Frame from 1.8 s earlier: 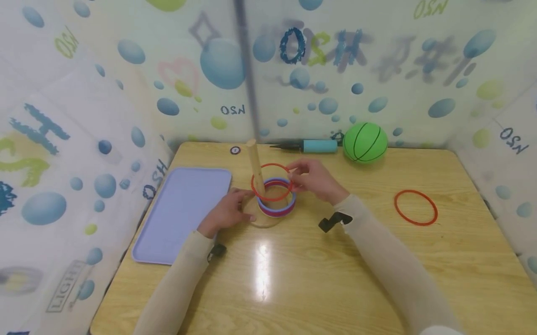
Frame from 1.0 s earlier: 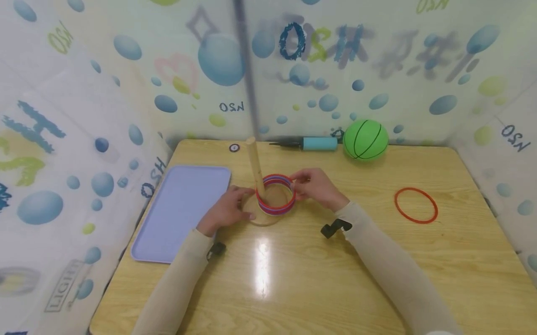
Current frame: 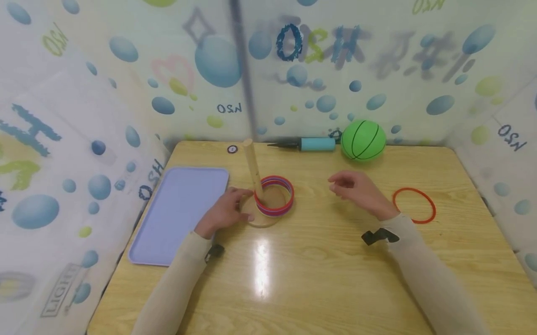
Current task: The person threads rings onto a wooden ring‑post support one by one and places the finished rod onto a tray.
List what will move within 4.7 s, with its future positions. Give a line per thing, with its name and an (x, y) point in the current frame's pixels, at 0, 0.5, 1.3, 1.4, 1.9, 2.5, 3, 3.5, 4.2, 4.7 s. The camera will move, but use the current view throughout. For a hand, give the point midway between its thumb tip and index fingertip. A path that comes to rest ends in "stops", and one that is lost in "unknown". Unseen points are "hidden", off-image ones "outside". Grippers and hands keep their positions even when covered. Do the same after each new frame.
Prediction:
red plastic ring: (414, 206) (414, 206) (414, 206) (415, 206) (408, 213) (390, 204) (375, 191) (350, 171) (301, 138) (255, 147)
right hand: (326, 184) (361, 182) (405, 184) (406, 188) (406, 196) (399, 193) (387, 183) (366, 164) (319, 133) (273, 142)

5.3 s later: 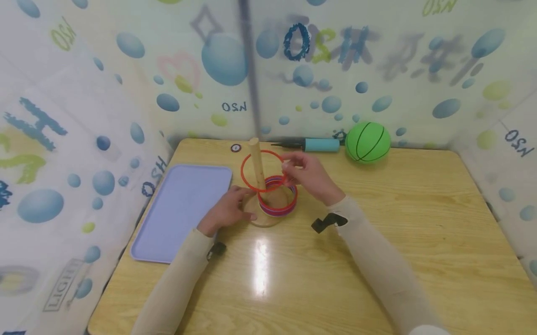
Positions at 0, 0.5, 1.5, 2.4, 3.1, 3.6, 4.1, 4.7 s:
red plastic ring: (264, 171) (276, 184) (276, 192) stops
lavender plastic tray: (184, 211) (184, 211) (184, 211) (184, 211) (184, 211) (186, 213) (189, 214) (199, 214)
left hand: (251, 204) (251, 204) (250, 204) (208, 195) (158, 193) (152, 203) (152, 208) (162, 208)
right hand: (276, 162) (285, 176) (286, 185) (274, 177) (256, 176) stops

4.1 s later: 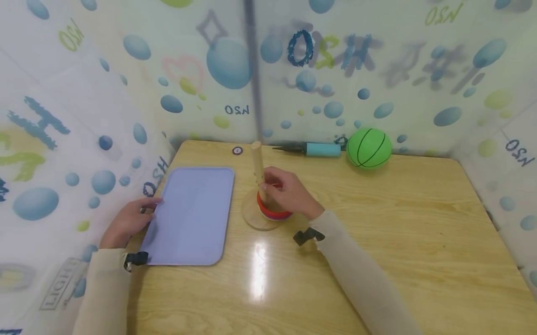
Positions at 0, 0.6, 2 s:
red plastic ring: (276, 200) (276, 197) (251, 188)
red plastic ring: (276, 198) (276, 195) (251, 185)
wooden ring post with stacked rings: (262, 191) (263, 188) (238, 176)
lavender plastic tray: (190, 215) (199, 215) (241, 220)
left hand: (152, 209) (162, 208) (204, 206)
right hand: (254, 183) (256, 179) (229, 166)

